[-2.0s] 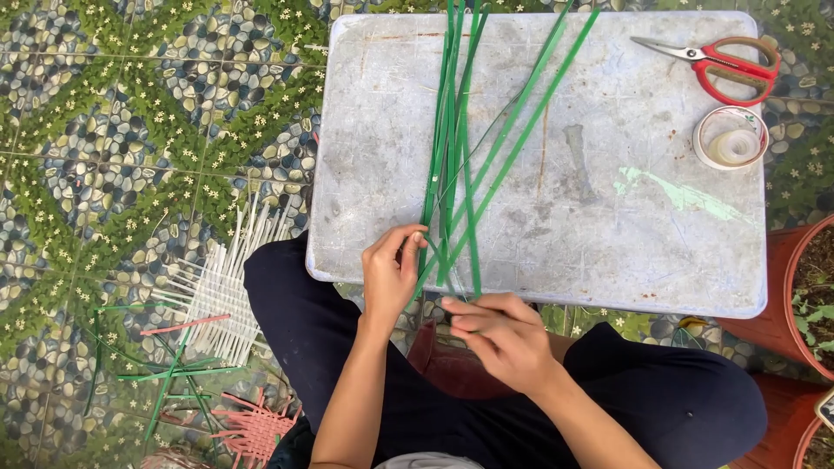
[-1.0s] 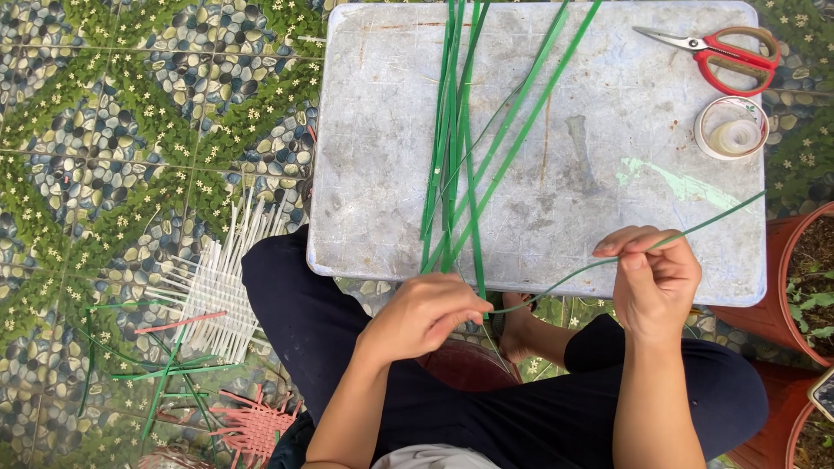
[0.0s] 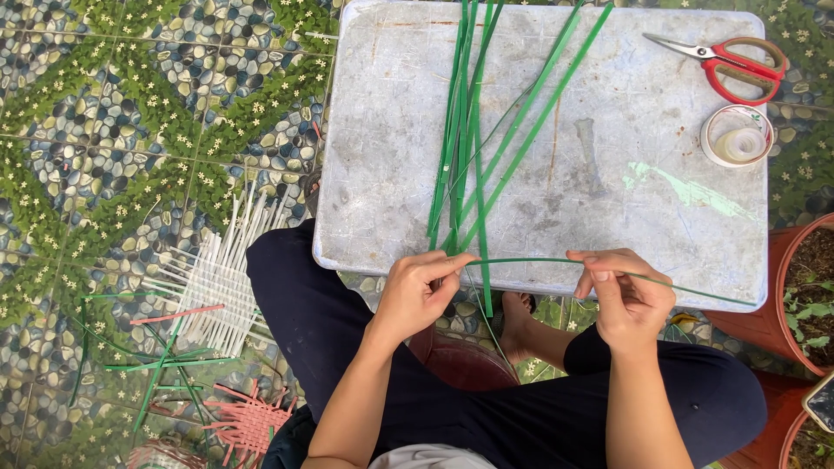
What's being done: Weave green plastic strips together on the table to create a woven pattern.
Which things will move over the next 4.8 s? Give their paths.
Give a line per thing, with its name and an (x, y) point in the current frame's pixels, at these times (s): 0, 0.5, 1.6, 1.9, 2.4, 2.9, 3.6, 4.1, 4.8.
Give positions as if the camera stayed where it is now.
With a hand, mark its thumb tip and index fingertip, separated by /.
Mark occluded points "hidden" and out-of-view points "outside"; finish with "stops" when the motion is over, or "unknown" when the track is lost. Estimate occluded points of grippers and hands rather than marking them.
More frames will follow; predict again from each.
short dark green plastic strip: (607, 267) (595, 261) (615, 238) (664, 187) (571, 203) (556, 167) (555, 144) (552, 160) (556, 154)
bunch of green plastic strips: (463, 133) (463, 133) (463, 133) (463, 133) (460, 176) (496, 168) (498, 160) (506, 154) (531, 167)
thin kinked green plastic strip: hidden hidden hidden hidden hidden hidden hidden (482, 119) (436, 151)
left hand: (453, 271)/(476, 260) (448, 258)/(459, 258) (468, 264)/(489, 252) (503, 240)/(525, 229) (452, 200)/(440, 162) (500, 237)/(503, 190) (485, 198)/(484, 164) (474, 194)/(484, 175) (442, 204)/(450, 180)
right hand: (597, 265)/(587, 266) (663, 264)/(672, 251) (687, 231)/(698, 224) (530, 240)/(521, 225) (560, 244)/(567, 219) (509, 221)/(524, 192) (480, 259)/(503, 190) (483, 245)/(499, 191) (536, 222)/(528, 179)

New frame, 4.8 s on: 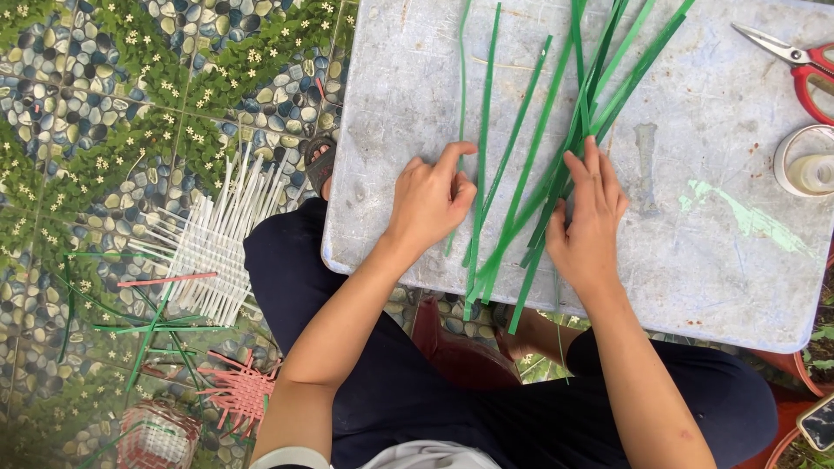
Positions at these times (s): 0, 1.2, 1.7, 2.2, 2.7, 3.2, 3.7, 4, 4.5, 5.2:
bunch of green plastic strips: (571, 146) (567, 152) (567, 152) (567, 152) (580, 148) (570, 149) (571, 147) (552, 148) (558, 150) (560, 150)
thin kinked green plastic strip: (463, 117) (464, 150) (464, 150) (464, 150) (464, 150) (473, 148) (481, 145) stops
small pale plastic sliver: (508, 64) (508, 64) (494, 62) (194, 65) (163, 155) stops
left hand: (463, 179)/(476, 153) (458, 106)/(460, 99) (467, 50)/(470, 66) (302, 84)/(206, 62) (485, 175)/(472, 141) (482, 170)/(465, 126) (493, 181)/(484, 133) (523, 239)/(535, 193) (521, 254)/(531, 205) (522, 235)/(522, 202)
right hand: (564, 207)/(564, 158) (578, 183)/(592, 151) (583, 186)/(602, 153) (597, 185)/(615, 153) (559, 185)/(583, 155) (547, 191)/(571, 157) (519, 206)/(536, 176) (524, 205)/(535, 171) (557, 192)/(570, 159) (542, 189)/(570, 153)

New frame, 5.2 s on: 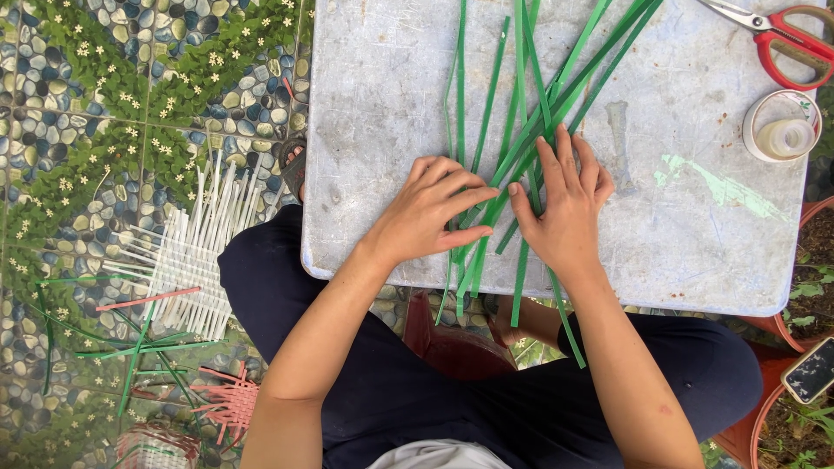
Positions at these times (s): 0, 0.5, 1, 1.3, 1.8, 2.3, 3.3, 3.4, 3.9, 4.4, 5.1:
pair of dark green plastic strips: (554, 111) (554, 111) (484, 109) (400, 73) (381, 49) (333, 44) (426, 26) (375, 18) (316, 40) (371, 38) (513, 109)
left hand: (496, 232)/(493, 199) (496, 227)/(498, 194) (382, 155)/(390, 154) (277, 135)/(303, 136) (301, 125)/(319, 127) (330, 127)/(319, 111) (363, 128)/(365, 113) (344, 124)/(341, 116) (296, 132)/(295, 124) (344, 130)/(341, 128) (445, 156)/(432, 148)
right hand: (513, 183)/(537, 144) (513, 184)/(539, 143) (517, 180)/(545, 140) (516, 179)/(546, 140) (516, 179)/(545, 140) (516, 180)/(546, 141) (531, 179)/(557, 140) (532, 181)/(561, 141) (512, 181)/(540, 139) (524, 180)/(552, 142) (538, 176)/(580, 136)

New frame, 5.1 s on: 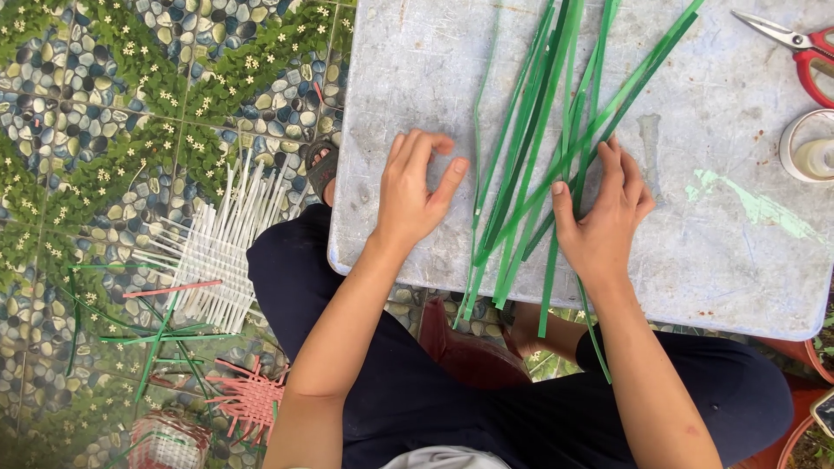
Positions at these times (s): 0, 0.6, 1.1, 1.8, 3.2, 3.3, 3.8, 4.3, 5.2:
bunch of green plastic strips: (547, 150) (525, 155) (533, 149) (528, 123) stops
long light green plastic strip: (573, 215) (532, 206) (569, 182) (683, 156) (733, 154) (726, 158) (685, 155) (703, 159) (742, 182)
thin kinked green plastic strip: (477, 146) (493, 131) (508, 116) (482, 107) (481, 81) stops
left hand: (465, 160)/(452, 151) (526, 229)/(512, 141) (503, 190)/(512, 162) (470, 167)/(475, 139) (473, 157)/(467, 136) stops
right hand: (556, 184)/(600, 146) (543, 200)/(561, 148) (568, 183)/(579, 191) (674, 184)/(670, 157) (723, 168)/(709, 173) (720, 166)/(706, 171) (680, 171)/(667, 178) (699, 176)/(686, 181) (743, 189)/(722, 193)

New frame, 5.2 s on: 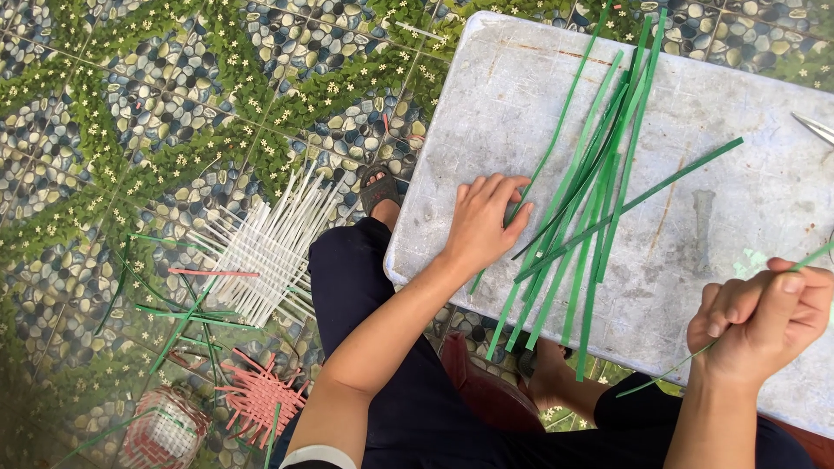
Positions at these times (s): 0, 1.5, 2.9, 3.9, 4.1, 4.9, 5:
long light green plastic strip: (798, 267) (796, 238) (817, 245) outside stops
right hand: (798, 275)/(775, 276) (788, 248)/(786, 267) (808, 258)/(791, 263) (829, 269)/(807, 275) outside/(809, 275) (829, 266)/(803, 270) (830, 273)/(812, 271)

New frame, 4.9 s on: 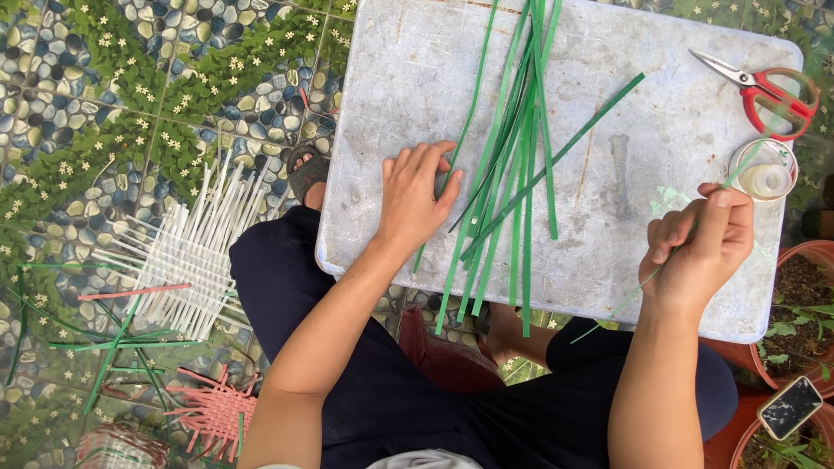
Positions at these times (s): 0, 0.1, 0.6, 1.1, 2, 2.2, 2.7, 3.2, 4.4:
long light green plastic strip: (727, 182) (731, 184) (755, 205) (742, 198) (726, 191) (726, 190) (732, 206) (742, 195) (657, 181)
left hand: (459, 172)/(455, 149) (458, 173)/(454, 149) (459, 173)/(455, 149) (459, 173)/(455, 149) (438, 171)/(456, 151) (439, 171)/(457, 152) (441, 169)/(457, 149) (443, 166)/(455, 148) (442, 178)/(459, 149)
right hand: (723, 192)/(703, 199) (724, 199)/(710, 199) (752, 204)/(728, 196) (741, 192)/(707, 190) (710, 196)/(698, 206) (713, 200)/(695, 210) (724, 212)/(719, 204) (737, 204)/(718, 206) (639, 197)/(638, 192)

